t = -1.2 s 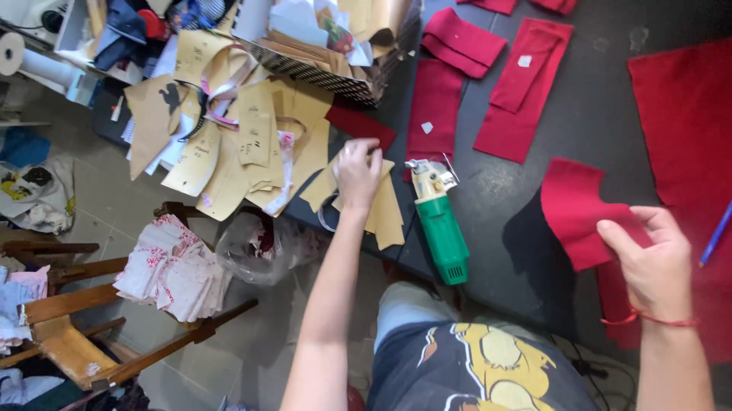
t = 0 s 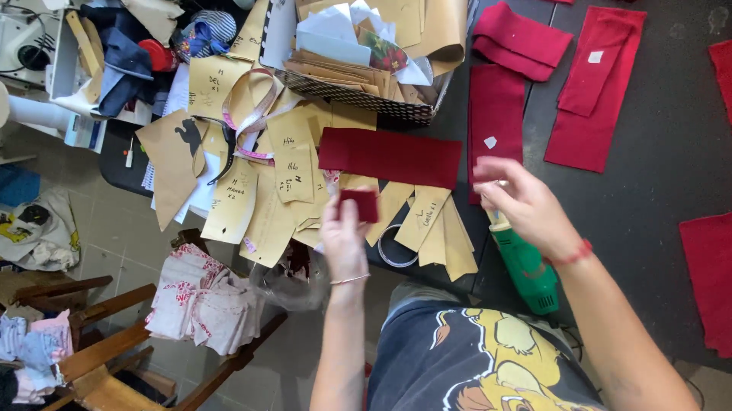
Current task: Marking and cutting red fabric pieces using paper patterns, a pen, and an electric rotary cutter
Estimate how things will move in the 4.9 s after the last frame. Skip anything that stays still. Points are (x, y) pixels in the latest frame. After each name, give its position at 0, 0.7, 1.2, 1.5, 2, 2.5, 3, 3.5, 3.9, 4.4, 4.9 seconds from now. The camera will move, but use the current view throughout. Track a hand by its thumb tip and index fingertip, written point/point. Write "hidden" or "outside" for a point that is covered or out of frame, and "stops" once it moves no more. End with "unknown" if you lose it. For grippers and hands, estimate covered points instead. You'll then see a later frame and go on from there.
small red fabric piece: (358, 205) (417, 156) stops
blue pen: outside outside outside outside outside outside outside outside (717, 285) (512, 241) (409, 246)
left hand: (350, 201)/(346, 191) (383, 157)/(373, 138) (440, 176)/(427, 144) (462, 197)/(464, 165) (676, 315)/(662, 331) outside/(722, 288) (723, 276)/outside (595, 297)/(609, 295) (492, 270)/(504, 270) (376, 237)/(385, 234) (355, 241)/(366, 236)
right hand: (487, 189)/(482, 162) (587, 263)/(579, 246) (683, 275)/(674, 256) outside outside outside outside (699, 263)/(723, 234) (691, 262)/(731, 241) (487, 247)/(500, 215) (409, 253)/(396, 238)

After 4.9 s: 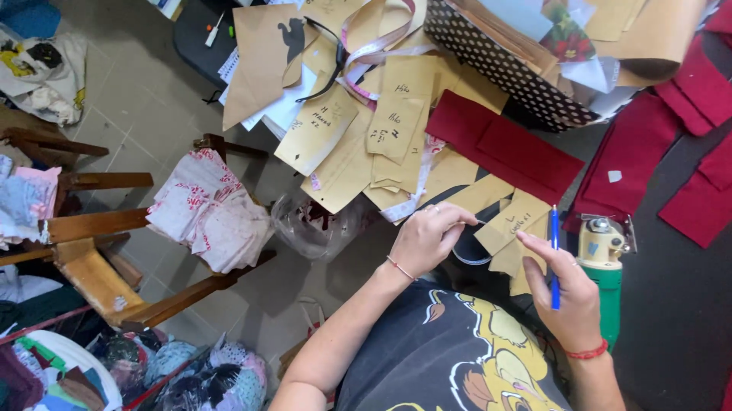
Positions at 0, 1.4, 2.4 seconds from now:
blue pen: (555, 257) outside outside
left hand: (460, 223)/(474, 223) outside outside
right hand: (528, 260)/(523, 240) outside outside

